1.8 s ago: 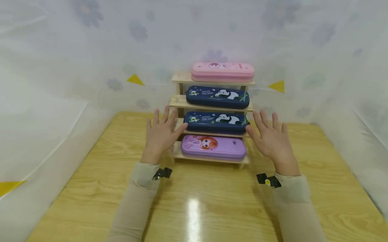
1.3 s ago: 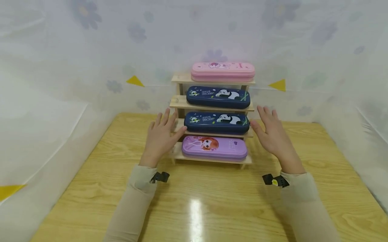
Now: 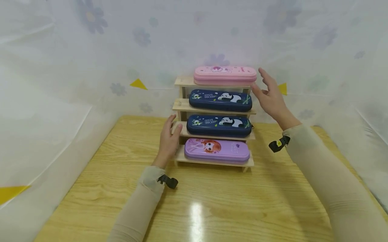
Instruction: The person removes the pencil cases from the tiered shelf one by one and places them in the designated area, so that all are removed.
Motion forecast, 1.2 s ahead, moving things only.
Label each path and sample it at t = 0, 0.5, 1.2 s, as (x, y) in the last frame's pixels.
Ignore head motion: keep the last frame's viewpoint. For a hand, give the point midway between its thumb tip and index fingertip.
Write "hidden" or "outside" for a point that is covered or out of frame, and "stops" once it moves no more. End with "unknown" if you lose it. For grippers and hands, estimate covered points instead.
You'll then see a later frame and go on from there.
right hand: (257, 76) (252, 69) (246, 69)

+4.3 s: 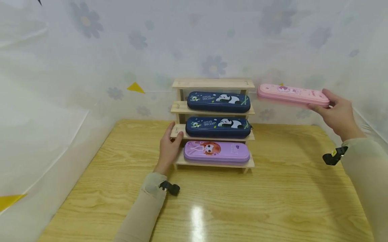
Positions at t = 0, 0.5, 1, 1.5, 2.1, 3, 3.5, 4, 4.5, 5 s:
pink pencil case: (293, 95) (288, 109) (283, 120) (280, 125) (279, 127) stops
right hand: (320, 97) (311, 110) (305, 118) (301, 122) (300, 126) (298, 121) (282, 108) (262, 101) (250, 102) (243, 103)

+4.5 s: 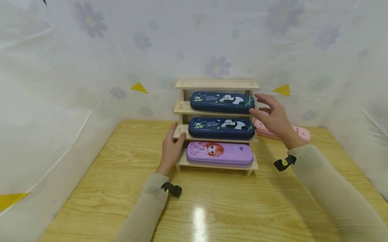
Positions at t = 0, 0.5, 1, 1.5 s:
right hand: (254, 102) (247, 103) (243, 104) (242, 103)

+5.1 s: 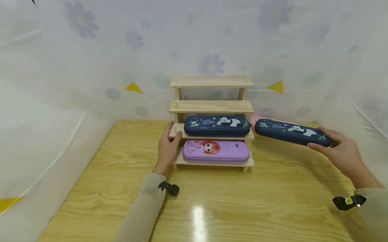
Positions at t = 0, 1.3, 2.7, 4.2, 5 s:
navy panda pencil case: (292, 132) (282, 141) (279, 142) stops
right hand: (316, 135) (300, 143) (298, 139) (262, 126) (245, 125)

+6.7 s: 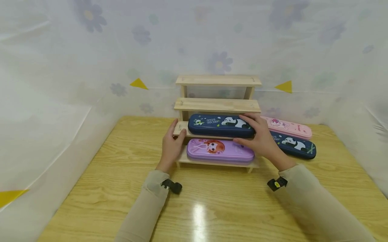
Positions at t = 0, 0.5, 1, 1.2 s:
navy panda pencil case: (221, 125) (223, 126) (232, 129) (236, 130)
right hand: (239, 129) (240, 128) (249, 130) (255, 132)

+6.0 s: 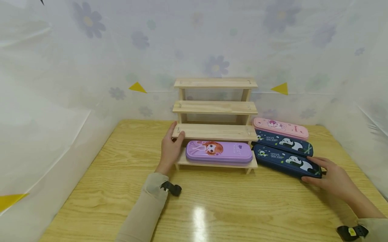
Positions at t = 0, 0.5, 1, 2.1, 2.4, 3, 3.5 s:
right hand: (306, 167) (306, 164) (296, 156) (259, 154) (253, 154) (245, 156) (240, 157)

